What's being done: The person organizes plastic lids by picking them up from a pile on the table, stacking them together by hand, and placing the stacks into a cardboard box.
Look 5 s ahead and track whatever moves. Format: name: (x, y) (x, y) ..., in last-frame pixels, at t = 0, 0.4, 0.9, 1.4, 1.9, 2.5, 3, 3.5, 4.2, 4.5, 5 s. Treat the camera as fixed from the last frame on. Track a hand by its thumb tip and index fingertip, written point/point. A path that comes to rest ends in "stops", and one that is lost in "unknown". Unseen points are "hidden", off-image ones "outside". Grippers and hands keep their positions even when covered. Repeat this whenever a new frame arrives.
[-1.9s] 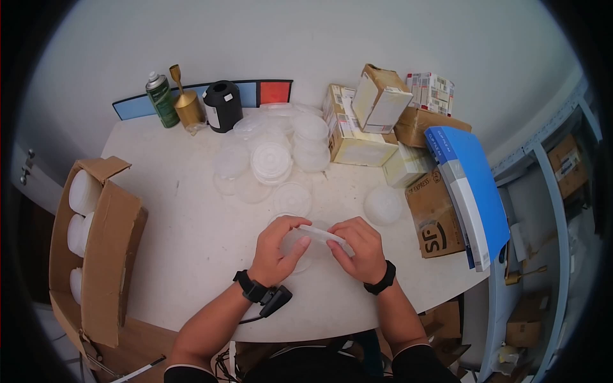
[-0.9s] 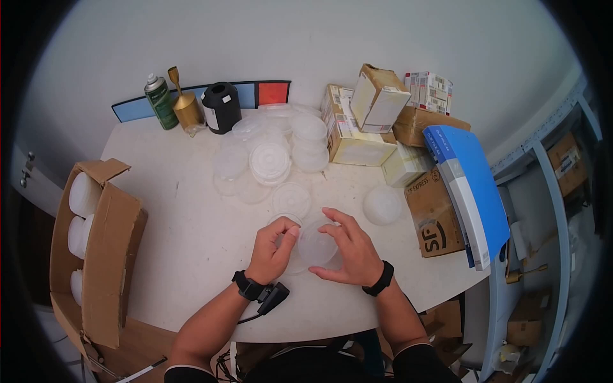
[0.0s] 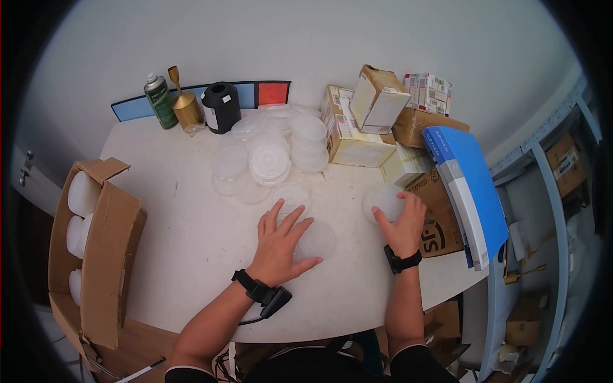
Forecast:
translucent plastic lid: (316, 240) (316, 240) (316, 240) (323, 235) (324, 237) (325, 237) (326, 238) (323, 244) (322, 244) (342, 222) (386, 203)
left hand: (316, 260)/(310, 221) (316, 264)/(312, 219) (313, 260)/(311, 219) (309, 254)/(309, 221) (309, 253)/(309, 228) (303, 238)/(304, 237) (302, 240)/(303, 238) (295, 235)/(297, 236) (295, 235)/(298, 235) (298, 236)/(295, 230) (298, 238)/(291, 222)
right hand: (378, 211)/(401, 196) (375, 212)/(398, 197) (366, 214)/(384, 196) (327, 254)/(335, 212) (329, 258)/(329, 214) (326, 257)/(332, 215) (326, 258)/(334, 223) (326, 265)/(335, 230) (322, 268)/(331, 233) (336, 244)/(356, 213) (378, 210)/(405, 197)

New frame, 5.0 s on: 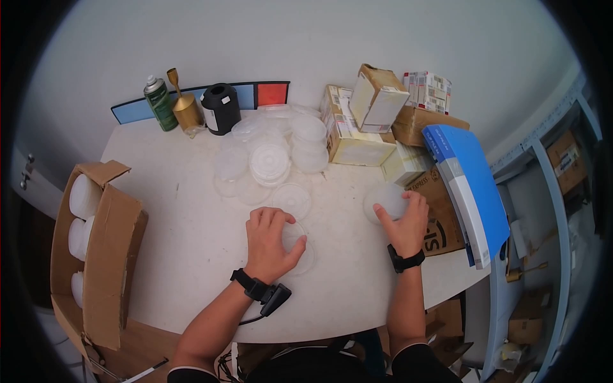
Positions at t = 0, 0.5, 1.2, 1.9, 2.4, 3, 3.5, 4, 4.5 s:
translucent plastic lid: (296, 255) (296, 255) (297, 254) (305, 241) (315, 232) (381, 198) (392, 199) (386, 201) (386, 201)
left hand: (299, 238)/(291, 222) (288, 237)/(285, 228) (303, 256)/(294, 234) (309, 241)/(299, 231) (299, 233)/(297, 224) (293, 232)/(281, 203) (304, 249)/(282, 205) (304, 247)/(274, 199) (298, 243)/(266, 197)
right hand: (379, 209)/(406, 196) (373, 211)/(400, 201) (335, 234)/(345, 221) (329, 247)/(326, 232) (318, 256)/(331, 227) (367, 217)/(392, 194) (389, 212)/(411, 194) (384, 215)/(406, 195) (383, 215)/(406, 192)

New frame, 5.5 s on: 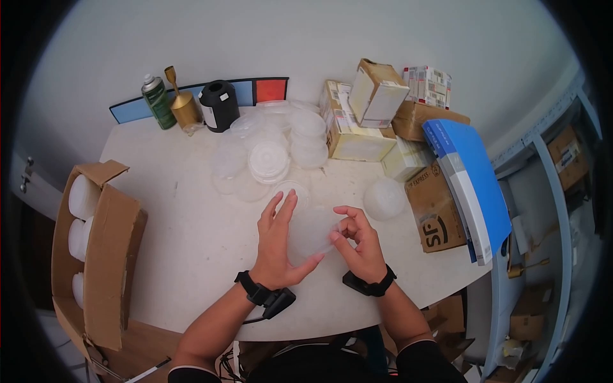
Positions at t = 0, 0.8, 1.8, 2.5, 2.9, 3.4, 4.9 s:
translucent plastic lid: (313, 233) (308, 236) (400, 190) (387, 196) stops
translucent plastic lid: (290, 197) (290, 197) (290, 197) (290, 197) (291, 200) (294, 214) (319, 243)
left hand: (316, 251)/(295, 197) (301, 229)/(303, 235) (278, 240)/(296, 223) (303, 240)/(300, 215) (304, 242)/(301, 219) (297, 235)/(289, 213) (304, 233)/(302, 221)
right hand: (332, 237)/(335, 212) (311, 262)/(327, 231) (389, 208)/(414, 182) (385, 212)/(402, 188) (385, 213)/(402, 189) (357, 226)/(372, 198) (322, 260)/(332, 222)

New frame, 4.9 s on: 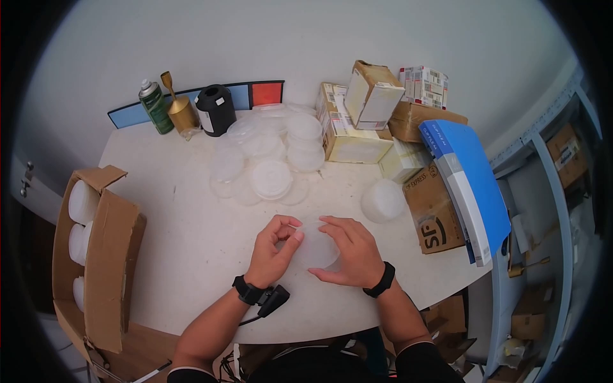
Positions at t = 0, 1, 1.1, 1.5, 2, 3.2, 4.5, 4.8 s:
translucent plastic lid: (315, 246) (388, 198) stops
small stack of translucent plastic lids: (271, 179) (275, 180) (275, 180) (284, 195) (298, 227) (299, 226) (302, 231) (302, 233)
left hand: (300, 236)/(298, 224) (288, 195)/(260, 160) (288, 195)/(261, 160) (299, 211)/(266, 167) (314, 242)/(287, 196) (314, 243)/(288, 200) (309, 250)/(299, 209) (308, 252)/(301, 210)
right hand: (318, 263)/(327, 225) (378, 210)/(401, 187) (377, 210)/(401, 187) (364, 218)/(384, 193) (316, 238)/(316, 232) (312, 248)/(315, 242) (310, 258)/(313, 253) (313, 259)/(316, 255)

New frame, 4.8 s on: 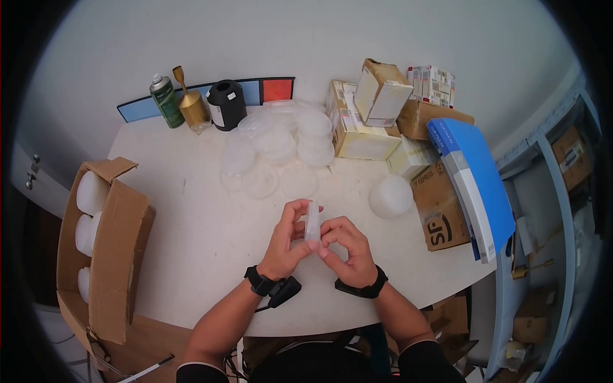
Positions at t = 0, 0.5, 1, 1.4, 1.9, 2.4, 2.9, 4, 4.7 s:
small stack of translucent plastic lids: (312, 224) (310, 219) (317, 228) (317, 228) (323, 229) (329, 238) (317, 222) (404, 190) (397, 193)
left hand: (318, 244)/(311, 203) (317, 240)/(303, 201) (326, 248)/(312, 206) (327, 249)/(312, 205) (327, 251)/(313, 200) (320, 240)/(319, 232) (316, 227)/(313, 218) (307, 225)/(300, 213) (309, 229)/(300, 201)
right hand: (322, 250)/(326, 247) (340, 237)/(343, 235) (332, 240)/(334, 238) (333, 241)/(334, 238) (327, 239)/(333, 225) (334, 235)/(341, 218) (313, 249)/(334, 215) (393, 205)/(414, 184) (386, 204)/(410, 182)

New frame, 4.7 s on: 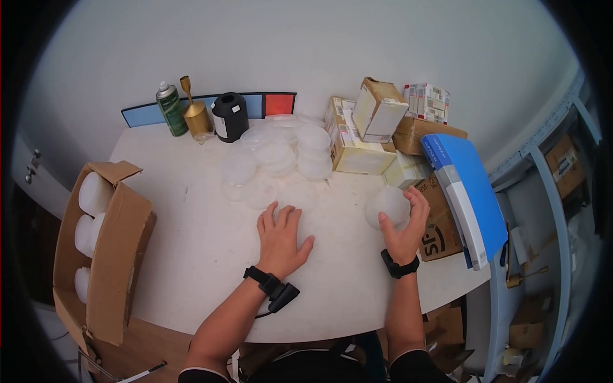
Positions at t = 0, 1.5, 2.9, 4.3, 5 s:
translucent plastic lid: (298, 195) (326, 243) (394, 203) stops
translucent plastic lid: (261, 192) (261, 192) (261, 194) (268, 217) (283, 245)
left hand: (307, 238)/(299, 212) (312, 239)/(311, 229) (278, 218)/(268, 202) (273, 232)/(265, 204) (279, 238)/(282, 218)
right hand: (382, 215)/(404, 194) (332, 242)/(339, 230) (387, 214)/(408, 198) (336, 243)/(341, 223) (336, 243)/(342, 227)

